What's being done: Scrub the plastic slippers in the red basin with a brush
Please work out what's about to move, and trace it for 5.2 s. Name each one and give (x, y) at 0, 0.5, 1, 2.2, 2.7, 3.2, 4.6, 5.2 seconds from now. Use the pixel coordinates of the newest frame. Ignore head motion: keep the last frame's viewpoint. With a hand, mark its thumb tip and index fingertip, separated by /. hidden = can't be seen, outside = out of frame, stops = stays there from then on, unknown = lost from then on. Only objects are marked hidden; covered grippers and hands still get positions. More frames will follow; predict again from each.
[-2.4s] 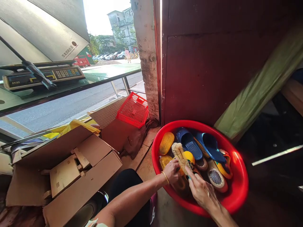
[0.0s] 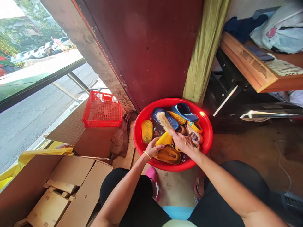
scrub brush with light blue handle: (166, 124) (163, 146) (168, 142) (186, 129) (184, 129) (198, 106) (174, 126) (174, 122)
yellow clog slipper: (164, 139) (153, 125) (161, 125) (179, 113) (181, 111) (176, 109) (166, 119) (166, 119)
yellow strap sandal with blue insole: (194, 146) (194, 146) (194, 146) (194, 146) (194, 146) (194, 146) (166, 139) (163, 130)
left hand: (165, 145)/(163, 139) (151, 129)/(153, 129) (156, 131)/(156, 129) (173, 128)/(162, 111) (168, 125)/(161, 110) (163, 112)/(167, 113) (161, 131)/(156, 125) (148, 125)/(162, 127)
right hand: (175, 139)/(172, 130) (173, 158)/(166, 148) (169, 146)/(163, 139) (190, 135)/(186, 125) (187, 136)/(182, 125) (201, 121)/(198, 111) (173, 140)/(175, 126) (174, 132)/(175, 123)

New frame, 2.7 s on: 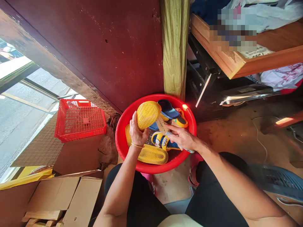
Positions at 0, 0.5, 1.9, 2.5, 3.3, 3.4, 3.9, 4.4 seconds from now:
scrub brush with light blue handle: (165, 129) (174, 102) (155, 127) (153, 123) (142, 140) (141, 144) (141, 145) (152, 143)
yellow clog slipper: (149, 115) (146, 111) (135, 126) stops
yellow strap sandal with blue insole: (165, 141) (165, 141) (148, 143) (142, 134) (123, 132) (124, 131) (133, 134) (142, 134)
left hand: (147, 127)/(136, 112) (140, 114)/(146, 113) (142, 135)/(136, 129) (127, 131)/(143, 129) (108, 126)/(123, 121) (110, 126)/(125, 121) (120, 128)/(137, 126) (141, 130)/(142, 127)
right hand: (168, 136)/(163, 125) (178, 118)/(175, 108) (155, 143)/(157, 127) (153, 135)/(155, 124) (159, 155)/(150, 145) (160, 157)/(149, 149) (150, 156)/(141, 148) (155, 150)/(148, 141)

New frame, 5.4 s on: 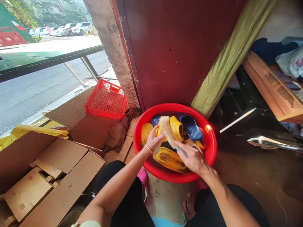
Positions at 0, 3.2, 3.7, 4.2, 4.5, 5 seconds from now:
scrub brush with light blue handle: (169, 134) (173, 129) (173, 130) (199, 115) (208, 115) (180, 129)
yellow strap sandal with blue insole: (160, 134) (160, 138) (160, 136) (177, 129) (188, 124) (188, 124)
left hand: (166, 136)/(160, 125) (163, 137)/(167, 140) (165, 140)/(168, 142) unknown
right hand: (181, 150)/(175, 141) (178, 147)/(174, 137) (178, 151)/(173, 140) (199, 136)/(200, 124) (207, 135)/(209, 123) (188, 145)/(185, 135)

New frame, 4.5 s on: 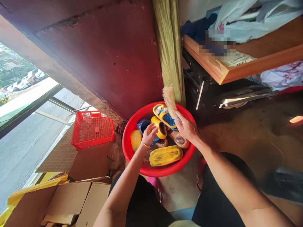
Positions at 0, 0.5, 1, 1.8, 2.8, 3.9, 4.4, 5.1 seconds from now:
scrub brush with light blue handle: (170, 105) (158, 126) (152, 131) hidden (158, 143) (154, 132) (159, 123) (152, 152)
yellow strap sandal with blue insole: (166, 156) (167, 155) (151, 148) (154, 137) (145, 139) (138, 140) (139, 143) hidden
left hand: (160, 131)/(158, 127) (161, 161)/(165, 152) (145, 152)/(148, 145) (139, 137)/(145, 137) (139, 133)/(151, 132) (149, 139)/(145, 132) (150, 145)/(151, 134) unknown
right hand: (177, 122)/(175, 111) (170, 137)/(165, 129) (162, 147)/(156, 134) unknown

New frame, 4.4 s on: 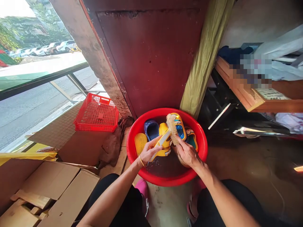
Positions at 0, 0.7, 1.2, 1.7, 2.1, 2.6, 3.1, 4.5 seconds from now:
scrub brush with light blue handle: (173, 130) (159, 157) (174, 143) (174, 144) (179, 128) (165, 136) (171, 132) (167, 143)
yellow clog slipper: (141, 143) (141, 143) (141, 143) (141, 143) (141, 143) (141, 143) (143, 150) (147, 138)
yellow strap sandal with blue insole: (160, 144) hidden hidden (157, 151) (170, 126) (173, 135) (166, 139) (166, 139)
right hand: (177, 145)/(173, 136) (171, 168)/(162, 157) (181, 156)/(176, 147) (180, 154)/(174, 146) (186, 142)/(183, 132) (176, 149)/(171, 140) (175, 145)/(173, 135) (166, 146)/(166, 139)

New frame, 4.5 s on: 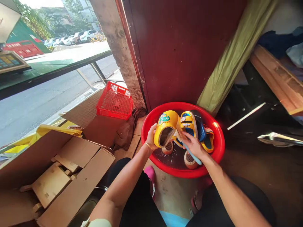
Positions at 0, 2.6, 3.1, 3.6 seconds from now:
scrub brush with light blue handle: (182, 136) (184, 157) (186, 148) (183, 150)
yellow clog slipper: (166, 127) (172, 136) (173, 135) (174, 137)
left hand: (158, 125)/(169, 129) (170, 132)/(173, 135) (170, 133)/(176, 136) (172, 134)/(178, 140)
right hand: (182, 138)/(181, 132) (187, 163)/(179, 157) (190, 156)/(183, 148) (182, 151)/(178, 143)

